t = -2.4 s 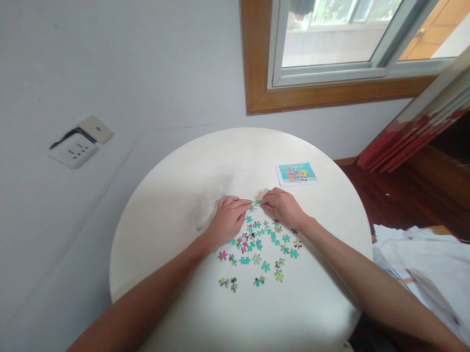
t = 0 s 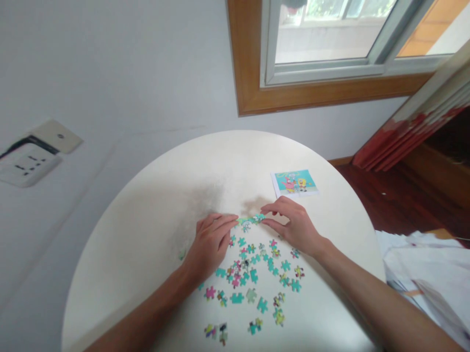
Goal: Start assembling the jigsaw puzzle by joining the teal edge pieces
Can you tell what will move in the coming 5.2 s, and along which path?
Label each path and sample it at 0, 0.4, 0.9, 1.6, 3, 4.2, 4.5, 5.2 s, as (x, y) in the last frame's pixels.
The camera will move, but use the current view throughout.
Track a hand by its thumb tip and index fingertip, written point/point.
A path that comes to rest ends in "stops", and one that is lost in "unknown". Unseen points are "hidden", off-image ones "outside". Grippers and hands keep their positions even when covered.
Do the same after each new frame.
left hand: (229, 230)/(241, 225) (238, 238)/(249, 227) (240, 243)/(249, 229) (237, 236)/(241, 231) (237, 237)/(246, 230) (235, 236)/(246, 224) (235, 238)/(248, 230) (219, 227)/(221, 218)
right hand: (264, 220)/(260, 213) (264, 218)/(261, 215) (262, 219)/(259, 214) (250, 235)/(247, 229) (261, 224)/(256, 225) (261, 225)/(251, 228) (261, 229)/(249, 235) (260, 225)/(255, 218)

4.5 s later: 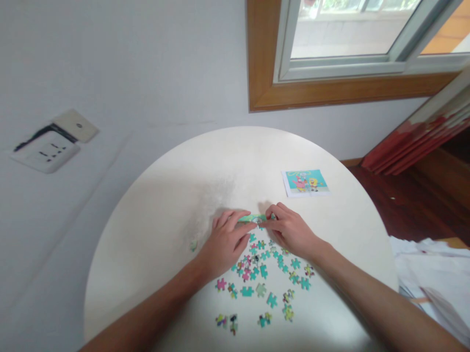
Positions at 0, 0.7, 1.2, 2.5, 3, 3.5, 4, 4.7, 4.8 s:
white and teal puzzle piece: (259, 224) (258, 224) (258, 222) (258, 222) (258, 222) (255, 235) stops
left hand: (246, 233)/(258, 226) (230, 221)/(232, 213) (232, 218)/(234, 216) (233, 213)/(236, 216) (242, 222)/(245, 220) (253, 234)/(255, 232) (254, 241)/(260, 230) (255, 237)/(252, 228) (255, 237)/(252, 228)
right hand: (272, 226)/(260, 231) (270, 222)/(266, 214) (270, 217)/(268, 215) (276, 239)/(278, 241) (271, 221)/(269, 221) (257, 240)/(255, 235) (258, 231)/(258, 227) (256, 241)/(253, 237) (257, 242)/(254, 238)

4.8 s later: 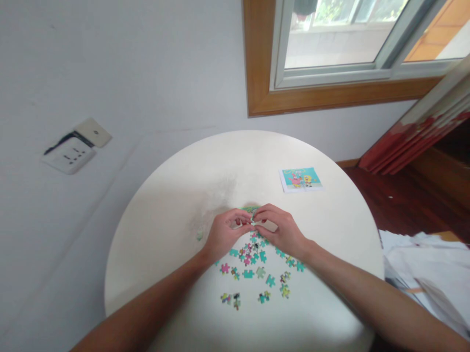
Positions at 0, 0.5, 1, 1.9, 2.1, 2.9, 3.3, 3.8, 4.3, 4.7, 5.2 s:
left hand: (254, 226)/(252, 218) (249, 225)/(257, 219) (248, 225)/(257, 219) (244, 219)/(254, 213) (243, 218)/(253, 213) (241, 216)/(252, 212) (242, 219)/(253, 217) (243, 220)/(251, 214) (252, 220)/(253, 212) (252, 219)/(252, 217) (242, 216)/(244, 218)
right hand: (255, 228)/(253, 224) (262, 222)/(258, 224) (258, 224)/(255, 226) (274, 209)/(273, 207) (269, 217)/(266, 216) (256, 218)/(253, 218) (253, 218)/(251, 219) (263, 211)/(257, 210) (261, 213)/(257, 212) stops

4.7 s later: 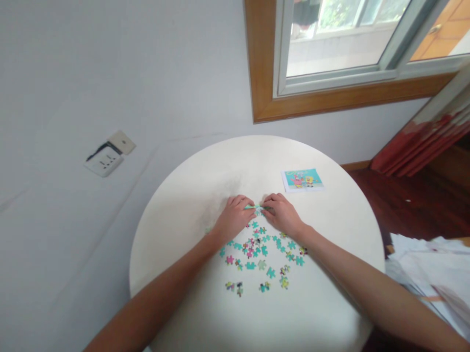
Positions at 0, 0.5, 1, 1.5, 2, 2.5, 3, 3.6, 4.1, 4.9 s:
teal, black and yellow puzzle piece: (264, 286) (264, 286) (264, 286) (264, 286) (264, 286) (261, 286) (262, 267) (259, 238) (264, 245) (276, 258)
left hand: (255, 216)/(255, 214) (245, 212)/(247, 214) (237, 236)/(239, 237) (233, 233)/(236, 233) (264, 296)/(263, 287) (260, 287)/(261, 286) (259, 269)/(262, 271) (259, 239)/(260, 240) (264, 242)/(265, 245) (239, 213)/(241, 213)
right hand: (263, 211)/(260, 210) (263, 212)/(261, 210) (275, 199)/(272, 199) (276, 200)/(273, 201) (277, 199)/(274, 201) (278, 198)/(274, 200) (276, 200)/(272, 201) (281, 196)/(276, 197) (289, 189)/(285, 191) (288, 192)/(283, 193)

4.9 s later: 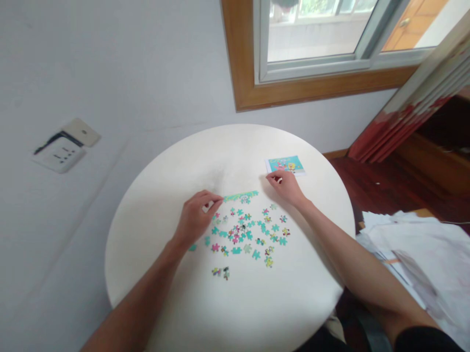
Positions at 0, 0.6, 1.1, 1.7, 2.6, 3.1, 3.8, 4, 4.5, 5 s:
teal and pink puzzle piece: (233, 211) (233, 211) (233, 211) (233, 211) (233, 211) (233, 211) (231, 210) (231, 209) (233, 204) (236, 201)
left hand: (222, 202)/(224, 202) (199, 190)/(201, 191) (223, 218)/(224, 214) (225, 223)/(228, 220) (227, 211)/(227, 208) (234, 216)/(234, 210) (232, 211)/(230, 210) (230, 209)/(231, 208) (233, 206)/(235, 205) (235, 204)/(236, 202)
right hand: (270, 179)/(266, 180) (284, 206)/(280, 206) (287, 217)/(286, 219) (279, 209)/(276, 212) (263, 203)/(259, 206) (247, 198)/(244, 194) (249, 202)/(243, 197) (249, 204)/(244, 199) (251, 200)/(244, 198) (242, 202)/(238, 203)

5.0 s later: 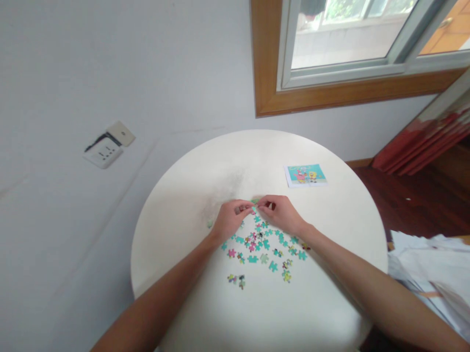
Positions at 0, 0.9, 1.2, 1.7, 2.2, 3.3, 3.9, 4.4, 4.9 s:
left hand: (253, 210)/(254, 207) (257, 210)/(257, 208) (257, 211)/(257, 210) (257, 211)/(258, 210) (245, 207)/(259, 205) (241, 209)/(245, 204) (243, 205)/(244, 201) (242, 199)/(244, 196) (235, 197)/(238, 194)
right hand: (261, 208)/(257, 209) (272, 196)/(268, 197) (270, 200)/(266, 202) (269, 201)/(266, 204) (271, 201)/(265, 201) (261, 232)/(256, 231) (273, 202)/(271, 202) (270, 195)/(267, 195) (282, 200)/(277, 200)

